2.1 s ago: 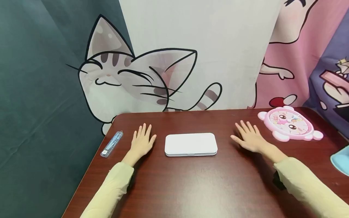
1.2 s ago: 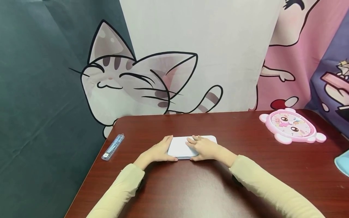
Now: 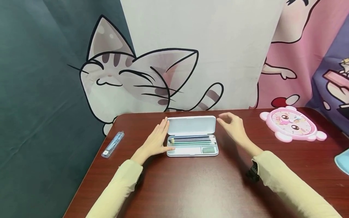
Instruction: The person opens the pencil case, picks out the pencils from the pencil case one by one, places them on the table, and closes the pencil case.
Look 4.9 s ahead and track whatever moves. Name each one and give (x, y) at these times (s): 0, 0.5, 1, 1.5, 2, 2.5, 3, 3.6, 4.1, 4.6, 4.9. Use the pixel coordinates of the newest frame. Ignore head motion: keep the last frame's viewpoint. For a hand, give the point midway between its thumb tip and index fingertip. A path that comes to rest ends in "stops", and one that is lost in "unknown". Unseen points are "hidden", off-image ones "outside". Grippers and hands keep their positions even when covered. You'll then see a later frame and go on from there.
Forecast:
dark blue pencil: hidden hidden (190, 136) (195, 135) (222, 129) (240, 130) (238, 131) stops
right hand: (218, 118) (213, 136) (208, 140) (213, 134) (238, 129) (256, 132) (252, 132) (234, 128) (206, 140) (206, 139) (208, 137)

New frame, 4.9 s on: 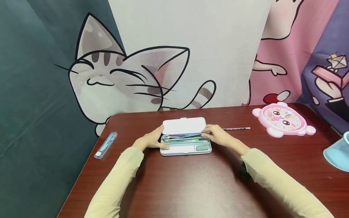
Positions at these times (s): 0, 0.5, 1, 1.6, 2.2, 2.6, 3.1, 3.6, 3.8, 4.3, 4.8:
dark blue pencil: (185, 136) (211, 129) (229, 129) stops
dark blue patterned pencil: hidden (186, 135) (186, 135) (186, 135) (186, 135) (186, 135) (185, 135) (186, 134) (188, 133) (207, 131) (228, 129)
right hand: (201, 135) (225, 129) (247, 129) (244, 130) (228, 131) (205, 136) (198, 136) (203, 135) (208, 133) (225, 131) (245, 130)

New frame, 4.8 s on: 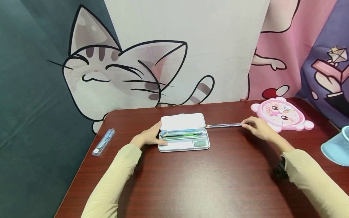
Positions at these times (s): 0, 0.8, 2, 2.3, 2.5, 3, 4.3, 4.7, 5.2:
teal pencil: hidden hidden (179, 134) (183, 131) (195, 129) (219, 127) (227, 131) stops
right hand: (243, 126) (242, 128) (198, 132) (204, 129) (214, 128) (239, 127) (219, 130) (199, 133) (200, 131)

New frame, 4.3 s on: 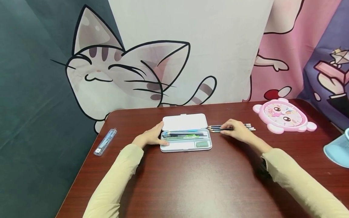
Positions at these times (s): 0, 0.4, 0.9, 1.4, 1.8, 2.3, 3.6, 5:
teal pencil: hidden hidden (188, 131) (208, 127) (228, 128) (235, 133) stops
dark blue pencil: hidden hidden hidden hidden hidden hidden (188, 132) (229, 129)
right hand: (221, 131) (201, 133) (202, 131) (220, 127) (237, 128) (250, 132) (205, 131) (247, 128)

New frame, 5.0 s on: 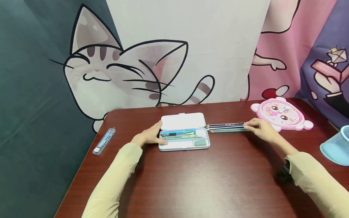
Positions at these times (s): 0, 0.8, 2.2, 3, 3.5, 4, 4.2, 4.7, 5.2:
teal pencil: (184, 138) (184, 138) (191, 133) (229, 129) (232, 134) (225, 135) stops
right hand: (245, 127) (246, 132) (208, 132) (247, 129) (253, 134) (240, 129) (220, 125) (203, 115) (206, 109)

